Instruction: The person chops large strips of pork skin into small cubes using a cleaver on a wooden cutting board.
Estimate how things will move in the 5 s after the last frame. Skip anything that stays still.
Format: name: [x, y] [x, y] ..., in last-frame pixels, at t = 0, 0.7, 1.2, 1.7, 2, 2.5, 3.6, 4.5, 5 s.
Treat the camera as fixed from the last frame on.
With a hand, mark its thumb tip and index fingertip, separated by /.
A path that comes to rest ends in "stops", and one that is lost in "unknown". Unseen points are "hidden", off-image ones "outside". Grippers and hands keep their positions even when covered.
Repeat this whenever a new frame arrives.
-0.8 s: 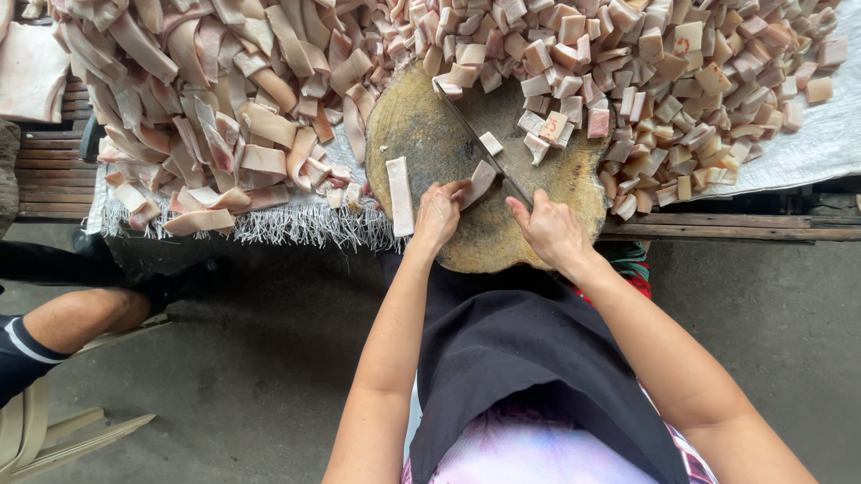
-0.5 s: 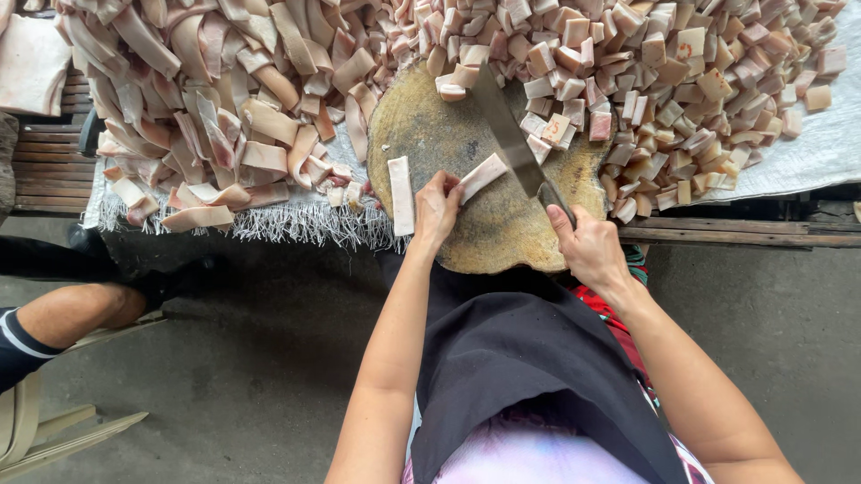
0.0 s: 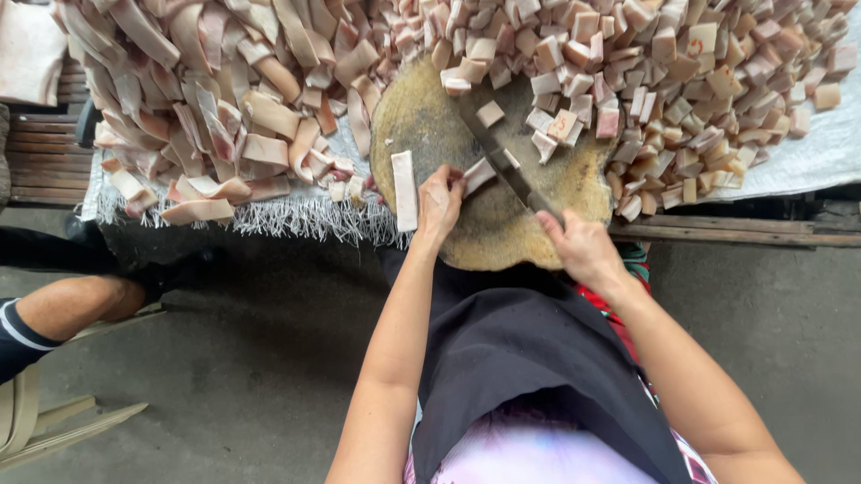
metal cleaver: [500, 159] [495, 161] [486, 187] [551, 156] [548, 153] [517, 122] [504, 133] [470, 181] [525, 149]
pale straight pork skin strip: [405, 191] [405, 191] [405, 186] [433, 174] [488, 175] [493, 176] [479, 179] [498, 162] hidden
left hand: [460, 179]/[458, 175] [468, 179]/[466, 174] [413, 205]/[387, 191] [439, 189]/[436, 185] [465, 179]/[461, 165] [449, 196]/[444, 192] [457, 187]/[456, 183] [398, 173]/[391, 158] [279, 123]/[256, 125]
right hand: [540, 216]/[561, 232] [536, 215]/[550, 241] [529, 242]/[546, 241] [576, 215]/[583, 234] [571, 220]/[585, 227] [558, 229]/[565, 222] [547, 215]/[557, 221] [525, 247]/[539, 245] [560, 208]/[577, 215]

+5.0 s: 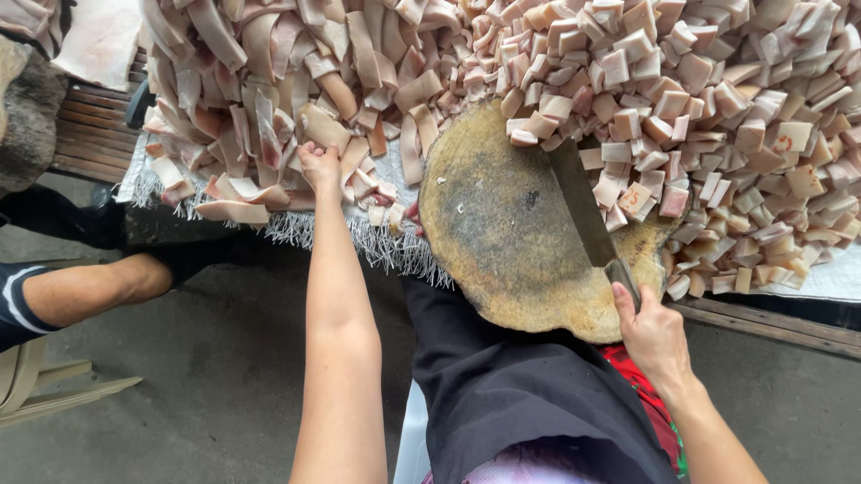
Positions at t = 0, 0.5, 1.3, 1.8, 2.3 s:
metal cleaver: [587, 218] [588, 215] [589, 218] [556, 182] [587, 198]
thick pork skin strip with red meat: [324, 129] [345, 105] [524, 238] [521, 241] [513, 242]
left hand: [333, 142]/[311, 140] [344, 102]/[346, 105] [492, 238]/[486, 224] [489, 244]/[480, 233] [483, 240]/[479, 230]
right hand: [618, 287]/[631, 294] [612, 285]/[629, 290] [610, 283]/[623, 295] [591, 293]/[601, 287] [619, 279]/[623, 297]

